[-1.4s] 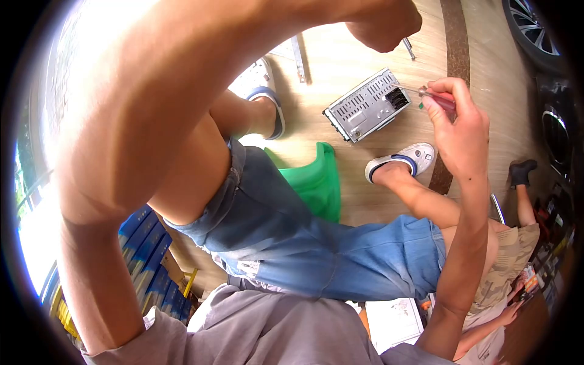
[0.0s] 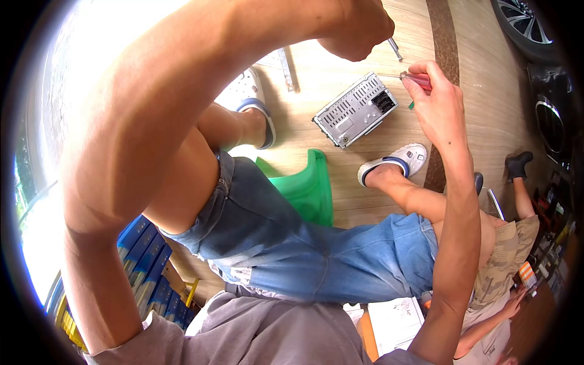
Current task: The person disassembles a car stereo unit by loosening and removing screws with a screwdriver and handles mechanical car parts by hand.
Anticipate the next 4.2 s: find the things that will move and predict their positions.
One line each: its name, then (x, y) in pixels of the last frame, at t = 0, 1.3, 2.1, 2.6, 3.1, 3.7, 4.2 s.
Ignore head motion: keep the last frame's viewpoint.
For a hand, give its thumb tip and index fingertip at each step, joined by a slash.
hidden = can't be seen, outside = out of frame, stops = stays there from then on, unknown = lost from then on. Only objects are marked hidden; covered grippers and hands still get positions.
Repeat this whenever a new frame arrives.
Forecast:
red-handled screwdriver: (411, 78) (406, 66) (402, 60) (404, 63) (399, 68) (394, 65) (399, 66)
left hand: (363, 25)/(365, 30) (362, 33)/(369, 39) (338, 29)/(350, 32) (337, 22)/(335, 31) (352, 25)/(364, 38) (341, 30)/(341, 38) (350, 34)/(371, 39)
right hand: (410, 79)/(412, 71) (400, 53)/(415, 60) (397, 50)/(408, 53) (404, 60)/(405, 57) (396, 52)/(413, 67) (394, 54)/(406, 60) (405, 62)/(402, 58)

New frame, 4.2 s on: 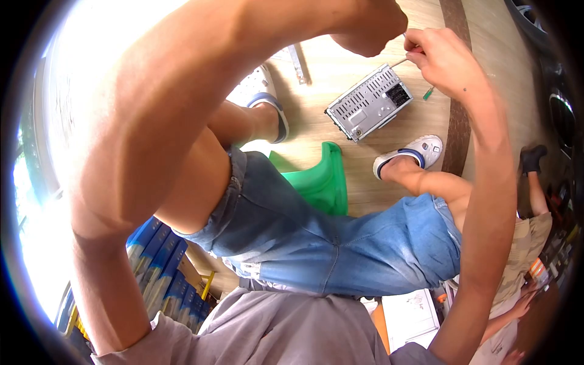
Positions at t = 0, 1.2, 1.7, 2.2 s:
red-handled screwdriver: (411, 57) (411, 55) (415, 65) (487, 89)
silver car stereo unit: (369, 102) (369, 101) (366, 104) (392, 109)
left hand: (355, 26)/(378, 30) (368, 33)/(364, 37) (370, 30)/(376, 30) (396, 41)/(401, 39)
right hand: (416, 53)/(414, 48) (414, 51)/(415, 40) (409, 57)/(418, 50) (470, 71)/(485, 60)

